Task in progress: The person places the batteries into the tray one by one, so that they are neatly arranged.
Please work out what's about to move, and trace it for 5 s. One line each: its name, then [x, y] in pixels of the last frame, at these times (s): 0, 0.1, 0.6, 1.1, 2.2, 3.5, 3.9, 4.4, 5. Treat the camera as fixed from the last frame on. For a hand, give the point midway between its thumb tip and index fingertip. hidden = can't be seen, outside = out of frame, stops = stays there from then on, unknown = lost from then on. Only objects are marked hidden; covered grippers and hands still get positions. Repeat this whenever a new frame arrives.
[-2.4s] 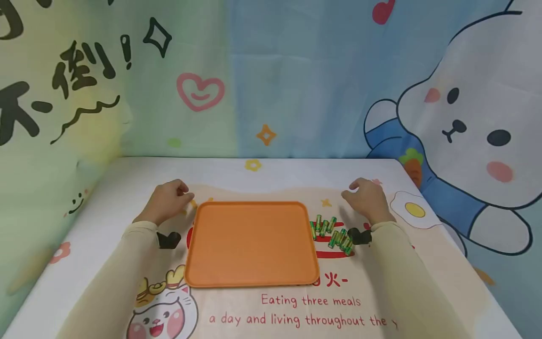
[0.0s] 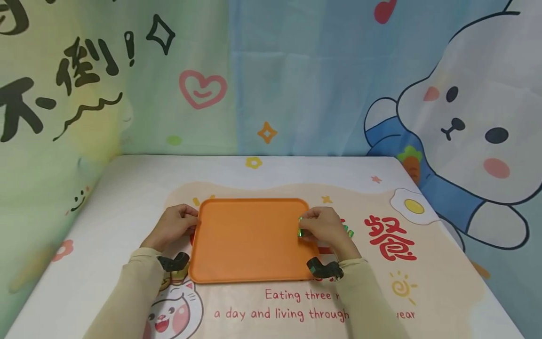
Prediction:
green AA battery: [301, 227] [294, 227] [264, 224] [247, 223] [215, 224] [200, 229] stops
right hand: [306, 220] [300, 220] [270, 217] [253, 217] [221, 218] [212, 221] [212, 222] [223, 216] [287, 212]

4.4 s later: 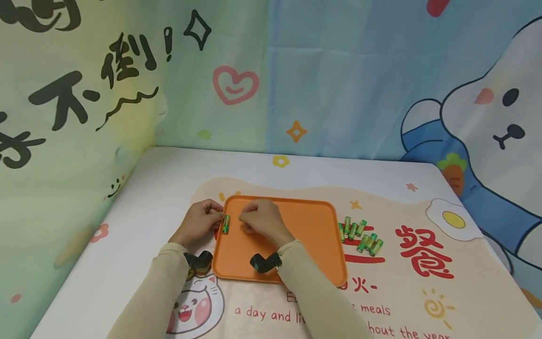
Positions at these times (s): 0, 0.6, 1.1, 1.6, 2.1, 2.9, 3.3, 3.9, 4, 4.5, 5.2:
green AA battery: [376, 247] [376, 247] [376, 247] [375, 246] [376, 249] [376, 251] [377, 252] [362, 242] [355, 237] [298, 225] [253, 222]
right hand: [248, 214] [313, 215] [380, 232] [384, 243] [383, 245] [379, 247] [381, 246] [368, 235] [359, 230] [304, 218] [259, 216]

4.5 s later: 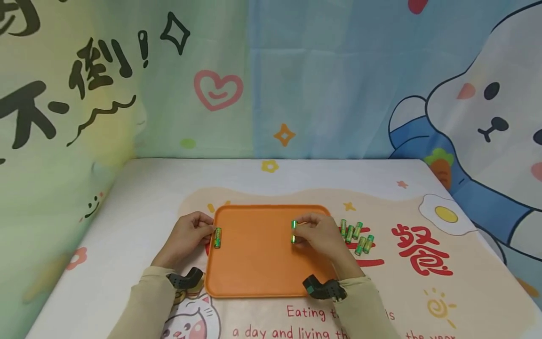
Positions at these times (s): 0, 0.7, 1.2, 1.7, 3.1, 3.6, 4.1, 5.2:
green AA battery: [294, 233] [246, 233] [230, 234] [224, 236] stops
right hand: [299, 225] [252, 226] [236, 227] [230, 230] [253, 221] [300, 216] [363, 224] [374, 240]

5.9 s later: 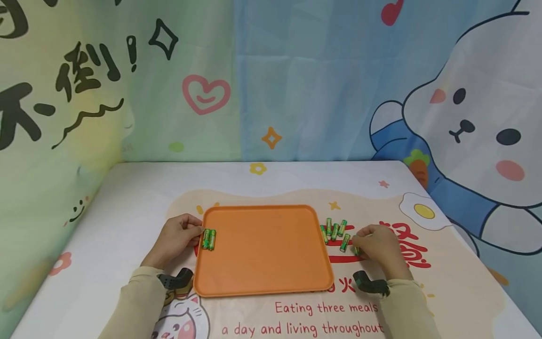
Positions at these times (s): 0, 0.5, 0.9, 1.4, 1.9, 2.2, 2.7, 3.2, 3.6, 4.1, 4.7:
green AA battery: [356, 247] [329, 231] [300, 230] [270, 235] [249, 236] [238, 237] [225, 237] [221, 236] stops
right hand: [358, 238] [335, 226] [305, 224] [275, 227] [254, 229] [244, 230] [233, 230] [229, 230] [228, 229] [228, 229] [240, 228]

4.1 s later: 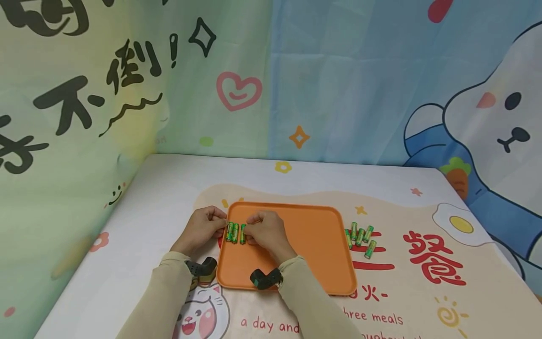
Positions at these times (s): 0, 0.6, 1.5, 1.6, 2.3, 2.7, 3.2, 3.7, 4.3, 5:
green AA battery: [370, 249] [370, 249] [370, 249] [370, 249] [370, 251] [372, 254] [346, 242] [309, 236] [276, 232] [256, 232]
right hand: [252, 225] [264, 225] [369, 226] [375, 231] [375, 245] [373, 248] [350, 236] [313, 229] [282, 225] [263, 225]

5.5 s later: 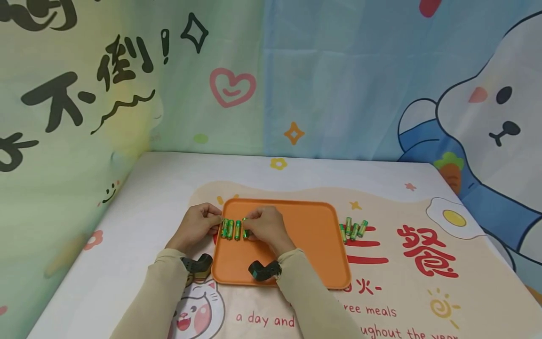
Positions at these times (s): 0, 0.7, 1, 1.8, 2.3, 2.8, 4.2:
right hand: [251, 221] [250, 223] [251, 222] [254, 223] [305, 209] [368, 218] [367, 223]

